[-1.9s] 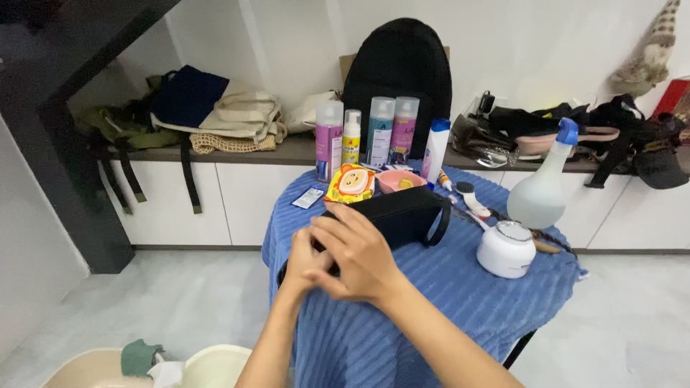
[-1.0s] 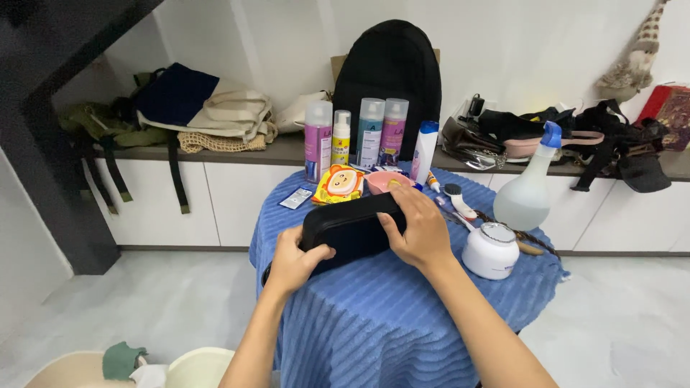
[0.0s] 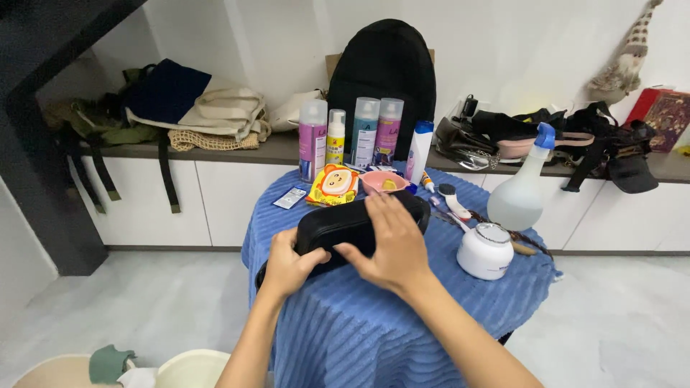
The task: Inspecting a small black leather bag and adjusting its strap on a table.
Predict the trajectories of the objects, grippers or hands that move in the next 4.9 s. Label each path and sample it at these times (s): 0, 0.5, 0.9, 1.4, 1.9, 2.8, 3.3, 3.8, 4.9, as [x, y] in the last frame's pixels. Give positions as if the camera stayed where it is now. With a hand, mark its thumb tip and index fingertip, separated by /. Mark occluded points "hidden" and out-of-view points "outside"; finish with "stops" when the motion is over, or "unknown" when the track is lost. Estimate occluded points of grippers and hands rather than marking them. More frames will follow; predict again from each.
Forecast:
left hand: [322, 254]/[316, 255] [321, 251]/[312, 253] [313, 244]/[314, 247] [323, 253]/[318, 250] [324, 255]/[316, 253] [320, 250]/[311, 255] [315, 246]/[311, 248] [322, 243]/[315, 244] [343, 243]/[349, 170]
right hand: [336, 250]/[367, 200] [294, 268]/[310, 208] [280, 294]/[289, 246] [334, 254]/[342, 203] [360, 231]/[385, 190] [289, 275]/[310, 212] [282, 279]/[294, 248] [310, 241]/[319, 206] [410, 206]/[396, 187]

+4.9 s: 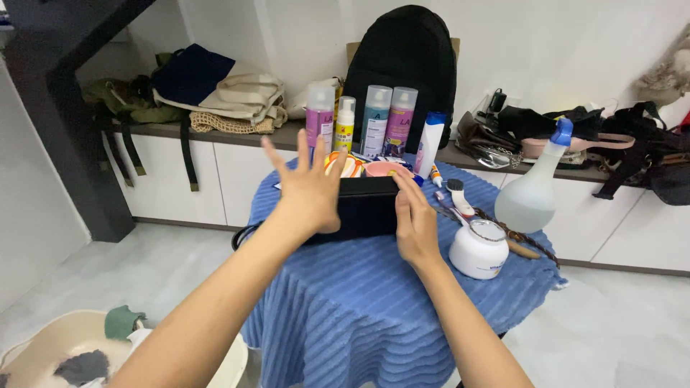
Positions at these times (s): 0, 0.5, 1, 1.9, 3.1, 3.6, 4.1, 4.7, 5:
small black leather bag: [345, 209] [347, 213] [336, 210] [380, 171] [371, 202] [371, 202] [368, 198] [333, 175] [341, 174]
left hand: [332, 226]/[344, 154] [406, 190]/[397, 168] [406, 185]/[389, 163] [383, 196]/[354, 161] [348, 231]/[337, 198] [346, 232]/[336, 197] [347, 226]/[333, 193] [327, 206]/[304, 185] [335, 211]/[313, 190]
right hand: [400, 193]/[391, 174] [455, 182]/[422, 166] [464, 183]/[427, 169] [430, 185]/[428, 181] [464, 253]/[488, 260] [468, 256]/[489, 263] [508, 223]/[519, 235] [459, 183]/[460, 179] [361, 176]/[362, 171]

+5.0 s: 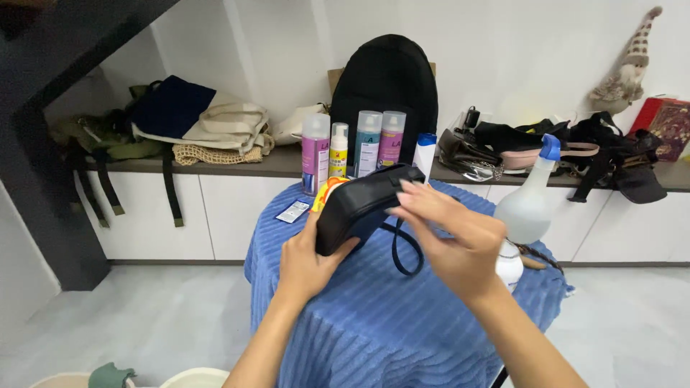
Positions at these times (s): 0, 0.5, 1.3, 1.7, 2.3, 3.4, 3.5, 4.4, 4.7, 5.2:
small black leather bag: [364, 205] [351, 198] [363, 202] [372, 209] [384, 214] [385, 222] [385, 222] [375, 237] [365, 238] [358, 239]
left hand: [355, 241]/[329, 221] [342, 237]/[321, 214] [356, 235]/[328, 198] [356, 246]/[340, 217] [371, 246]/[351, 226] [363, 255]/[352, 229] [366, 252]/[356, 229] [368, 253]/[365, 217] [360, 249]/[355, 214] [360, 248]/[355, 223]
right hand: [393, 208]/[398, 204] [316, 227]/[344, 162] [331, 207]/[349, 162] [336, 233]/[343, 192] [387, 200]/[395, 176] [361, 231]/[392, 192] [381, 203]/[393, 197] [435, 215]/[413, 213] [358, 249]/[356, 217] [355, 246]/[348, 221]

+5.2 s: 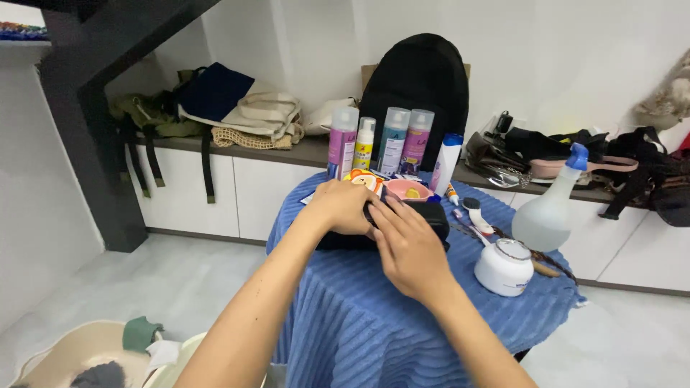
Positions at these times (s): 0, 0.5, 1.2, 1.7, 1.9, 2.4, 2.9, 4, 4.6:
small black leather bag: [377, 225] [376, 226] [380, 223] [370, 221] [372, 221] [376, 221] [366, 220] [362, 230] [369, 230]
left hand: [379, 234]/[376, 212] [370, 240]/[363, 191] [343, 223]/[331, 199] [345, 226]/[333, 203] [348, 225]/[337, 200] [348, 221]/[334, 203] [335, 195]/[322, 184] [307, 178]/[317, 197] [307, 180]/[321, 203]
right hand: [374, 230]/[369, 207] [363, 260]/[365, 206] [325, 248]/[323, 192] [365, 247]/[385, 195] [373, 231]/[404, 190] [400, 229]/[428, 212] [404, 259]/[406, 229] [403, 246]/[404, 264] [417, 242]/[421, 274]

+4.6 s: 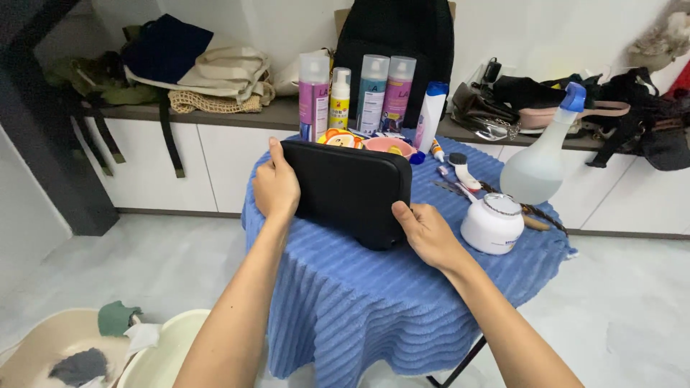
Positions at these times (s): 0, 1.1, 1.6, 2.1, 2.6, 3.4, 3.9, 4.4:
small black leather bag: [345, 192] [325, 208] [327, 217] [328, 221] [327, 223] [331, 220] [333, 218] [332, 214]
left hand: [272, 139]/[292, 165] [266, 142]/[294, 171] [278, 140]/[290, 182] [281, 139]/[290, 182] [284, 140]/[299, 180] [279, 142]/[301, 171] stops
right hand: [397, 202]/[403, 236] [356, 271]/[345, 244] [343, 293]/[370, 261] [338, 297]/[348, 250] [325, 308]/[325, 202] [351, 278]/[321, 203] [339, 297]/[336, 207] [357, 233]/[347, 197]

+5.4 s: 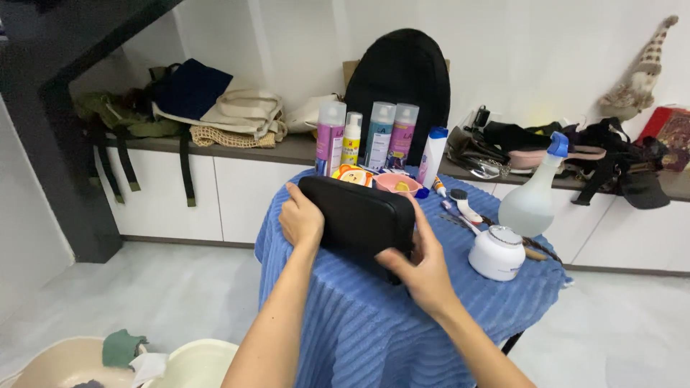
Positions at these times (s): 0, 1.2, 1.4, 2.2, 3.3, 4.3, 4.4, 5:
small black leather bag: [356, 219] [382, 214] stops
left hand: [286, 185]/[305, 202] [331, 179]/[328, 201] stops
right hand: [377, 252]/[411, 193] [380, 217]/[403, 184] [367, 241]/[375, 209] [482, 233]/[494, 244] [486, 233]/[502, 260] [494, 237]/[505, 233] [517, 224]/[527, 223] [400, 215]/[403, 216]

